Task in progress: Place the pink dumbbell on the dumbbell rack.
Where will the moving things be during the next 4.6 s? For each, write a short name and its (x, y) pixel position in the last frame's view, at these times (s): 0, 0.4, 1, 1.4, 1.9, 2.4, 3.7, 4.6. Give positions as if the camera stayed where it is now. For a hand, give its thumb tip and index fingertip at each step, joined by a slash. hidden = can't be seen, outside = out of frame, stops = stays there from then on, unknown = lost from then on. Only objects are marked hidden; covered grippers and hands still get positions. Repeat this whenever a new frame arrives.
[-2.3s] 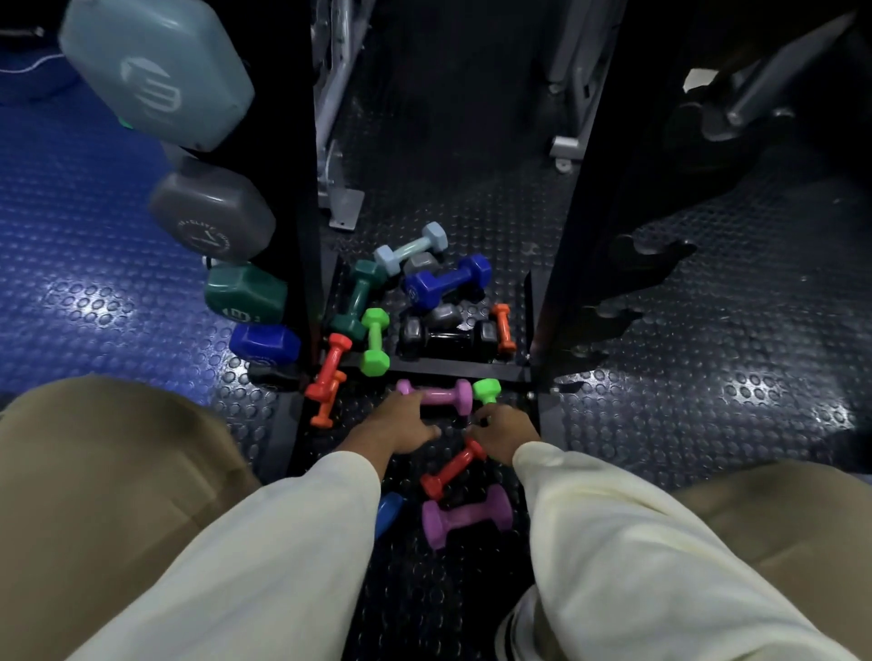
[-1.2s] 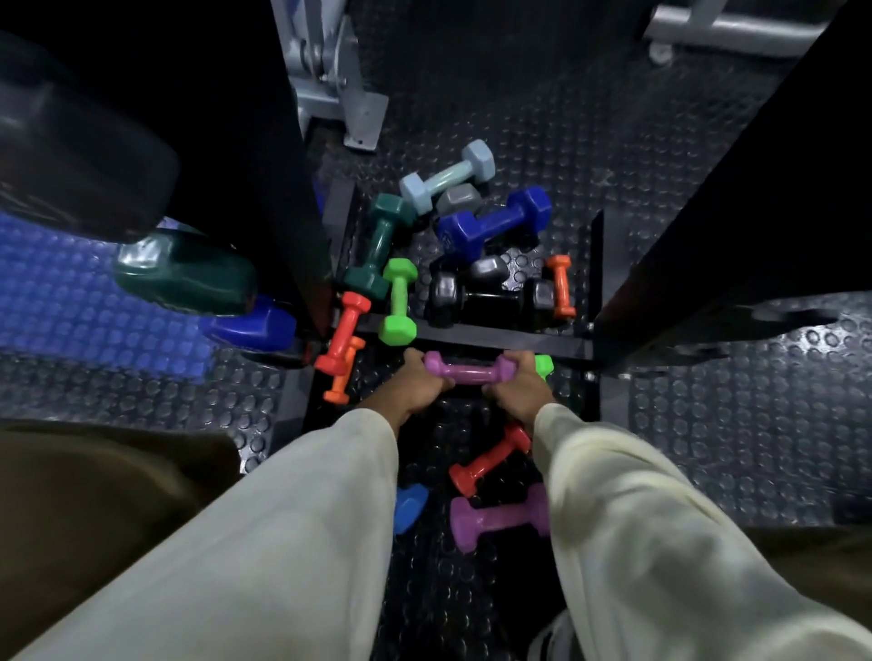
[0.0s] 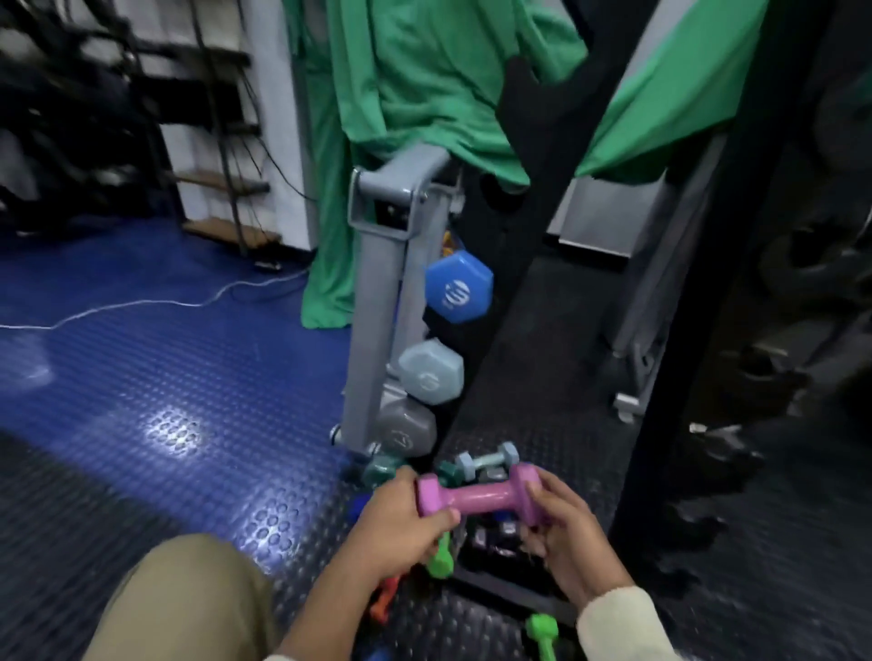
pink dumbbell: (480, 497) (415, 344) (484, 173) (487, 175) (489, 175) (482, 168) (479, 194) (502, 174)
left hand: (457, 520)/(430, 501) (372, 363)/(364, 305) (458, 180)/(456, 109) (472, 131)/(475, 134) (477, 118)/(483, 118) (465, 115)/(474, 129) (494, 143)/(503, 159) (550, 189)/(470, 165)
right hand: (522, 493)/(511, 478) (464, 404)/(495, 322) (472, 225)/(518, 166) (470, 234)/(522, 179) (477, 232)/(509, 152) (472, 206)/(502, 117) (476, 231)/(474, 137) (574, 107)/(517, 127)

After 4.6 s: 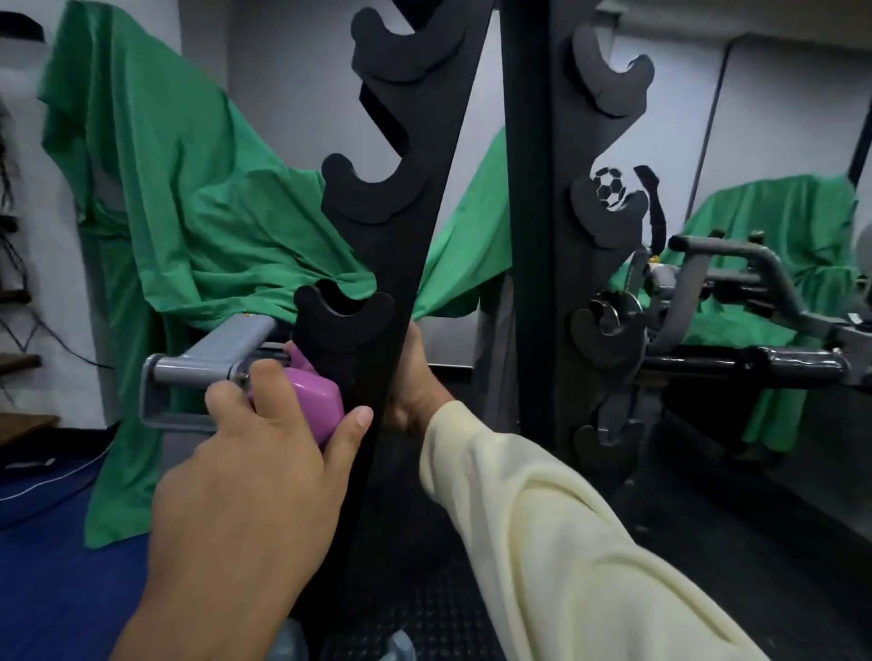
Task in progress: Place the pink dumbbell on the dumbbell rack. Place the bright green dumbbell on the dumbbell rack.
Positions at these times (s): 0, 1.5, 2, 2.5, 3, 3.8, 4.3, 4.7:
pink dumbbell: (308, 398) (305, 385) (303, 398) (290, 415) stops
left hand: (364, 415)/(265, 395) (348, 388)/(259, 352) (354, 412)/(261, 358) outside/(364, 649) outside outside outside outside
right hand: (381, 302)/(327, 324) (389, 313)/(324, 330) (384, 346)/(328, 361) (423, 579)/(427, 530) outside outside outside outside

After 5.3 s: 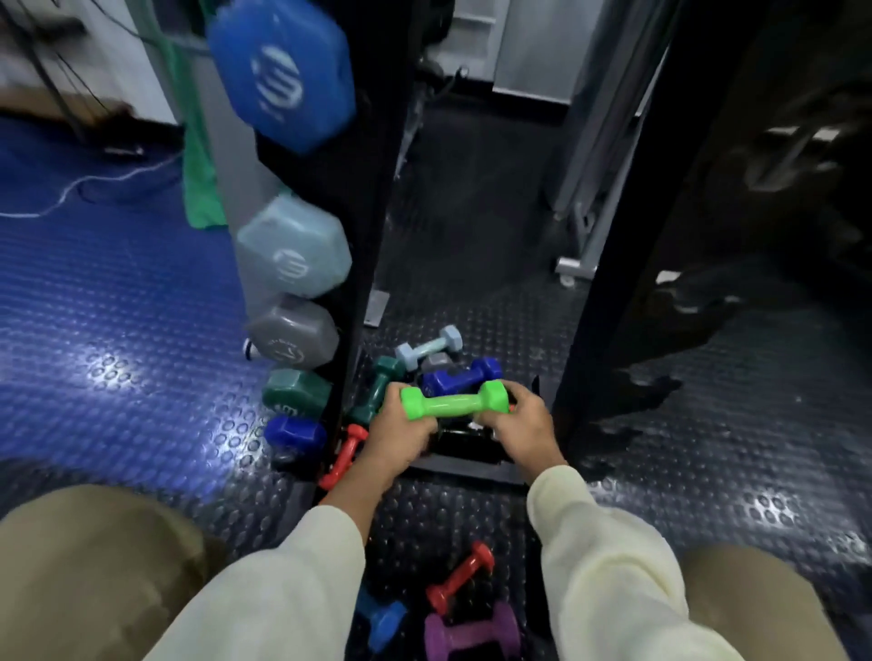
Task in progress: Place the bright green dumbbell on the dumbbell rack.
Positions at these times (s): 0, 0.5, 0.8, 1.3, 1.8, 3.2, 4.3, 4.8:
bright green dumbbell: (454, 403) (469, 307) (448, 17) hidden hidden hidden hidden hidden
left hand: (432, 428)/(421, 400) (440, 341)/(391, 313) (381, 36)/outside unknown
right hand: (470, 422)/(483, 391) (511, 337)/(513, 283) (510, 120)/outside unknown

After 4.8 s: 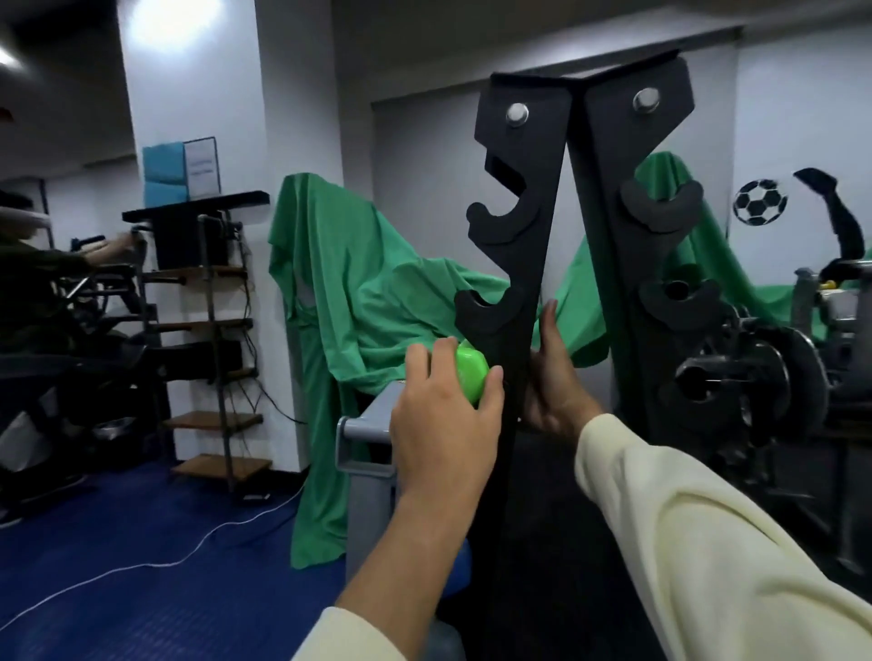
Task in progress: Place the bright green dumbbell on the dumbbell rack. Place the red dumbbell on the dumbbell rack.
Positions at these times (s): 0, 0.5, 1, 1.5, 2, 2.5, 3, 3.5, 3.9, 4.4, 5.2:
left hand: (497, 366)/(455, 344) (497, 377)/(458, 346) (452, 373)/(448, 327) (428, 394)/(429, 349) (440, 446)/(426, 396) outside outside outside outside outside outside/(495, 628)
right hand: (544, 301)/(473, 334) (536, 311)/(475, 326) (527, 342)/(501, 351) (473, 389)/(459, 341) (491, 452)/(491, 395) outside outside outside outside outside (600, 659)/(585, 645)

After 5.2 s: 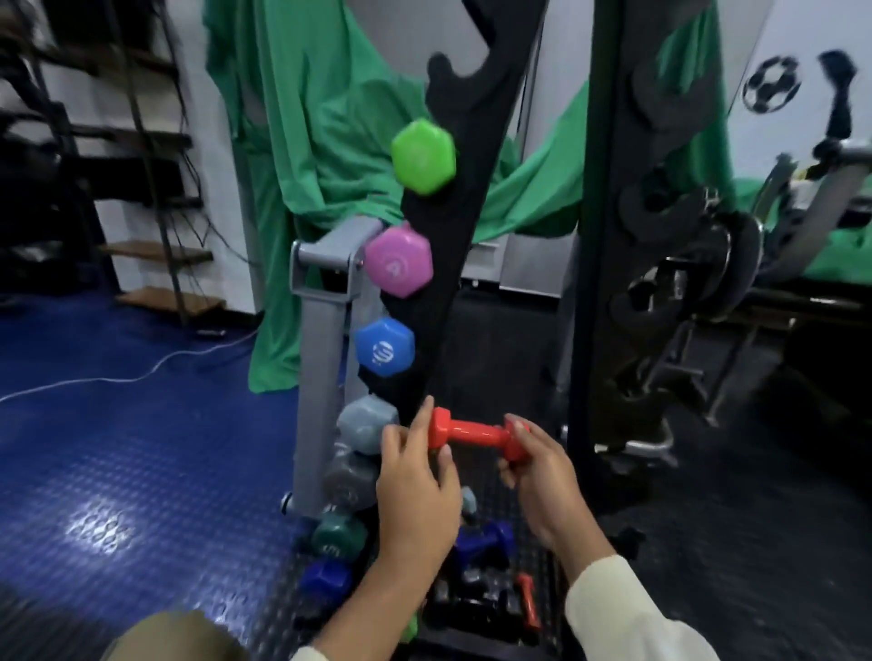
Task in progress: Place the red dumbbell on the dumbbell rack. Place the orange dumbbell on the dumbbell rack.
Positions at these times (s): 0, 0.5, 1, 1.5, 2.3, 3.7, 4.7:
red dumbbell: (477, 433) (440, 183) (431, 39) (454, 47) (459, 48) (460, 39) (460, 39)
left hand: (445, 448)/(430, 395) (391, 207)/(359, 148) (397, 50)/(409, 11) (447, 76)/(459, 50) (432, 50)/(457, 56) outside/(408, 53) (435, 564)/(436, 554)
right hand: (511, 427)/(501, 419) (470, 188)/(492, 150) (450, 80)/(443, 1) (458, 45)/outside (465, 78)/outside (495, 118)/(494, 29) (462, 545)/(465, 533)

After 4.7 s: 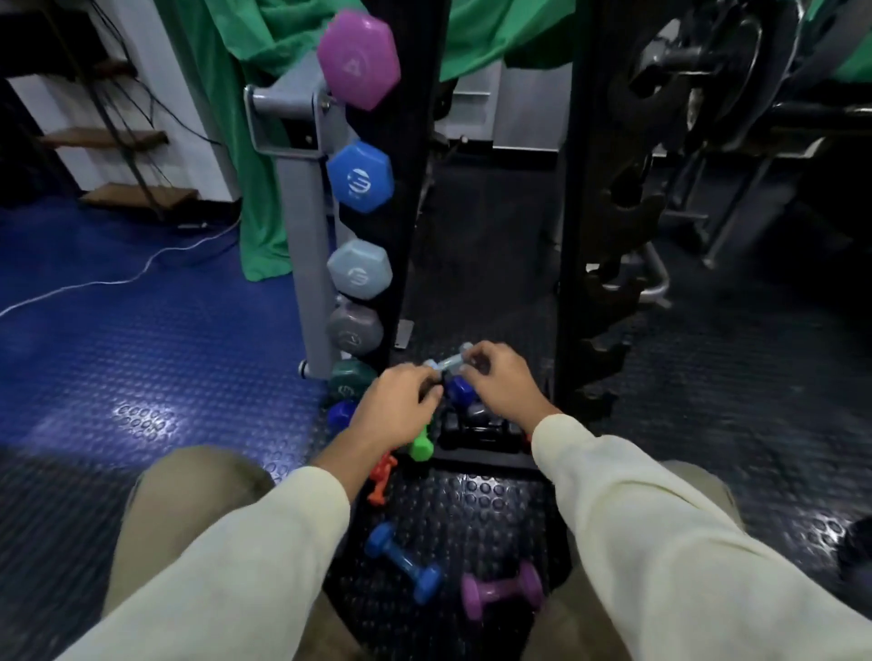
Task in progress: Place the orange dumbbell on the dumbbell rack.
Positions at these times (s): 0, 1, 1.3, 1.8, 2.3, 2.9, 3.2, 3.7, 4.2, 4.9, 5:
orange dumbbell: (380, 487) (380, 487) (386, 477) (394, 483) (461, 549) (457, 482) (462, 418) (475, 241) outside outside outside
left hand: (438, 388)/(439, 381) (413, 495)/(401, 491) (398, 493)/(382, 492) (405, 499)/(393, 502) (446, 525)/(452, 525) (443, 485)/(442, 477) (457, 425)/(458, 412) (475, 246)/(480, 233) outside outside outside
right hand: (462, 374)/(464, 365) (456, 489)/(466, 498) (452, 488)/(460, 496) (453, 489)/(458, 500) (485, 529)/(487, 524) (469, 479)/(463, 471) (481, 414)/(470, 412) (487, 225)/(476, 213) outside outside outside

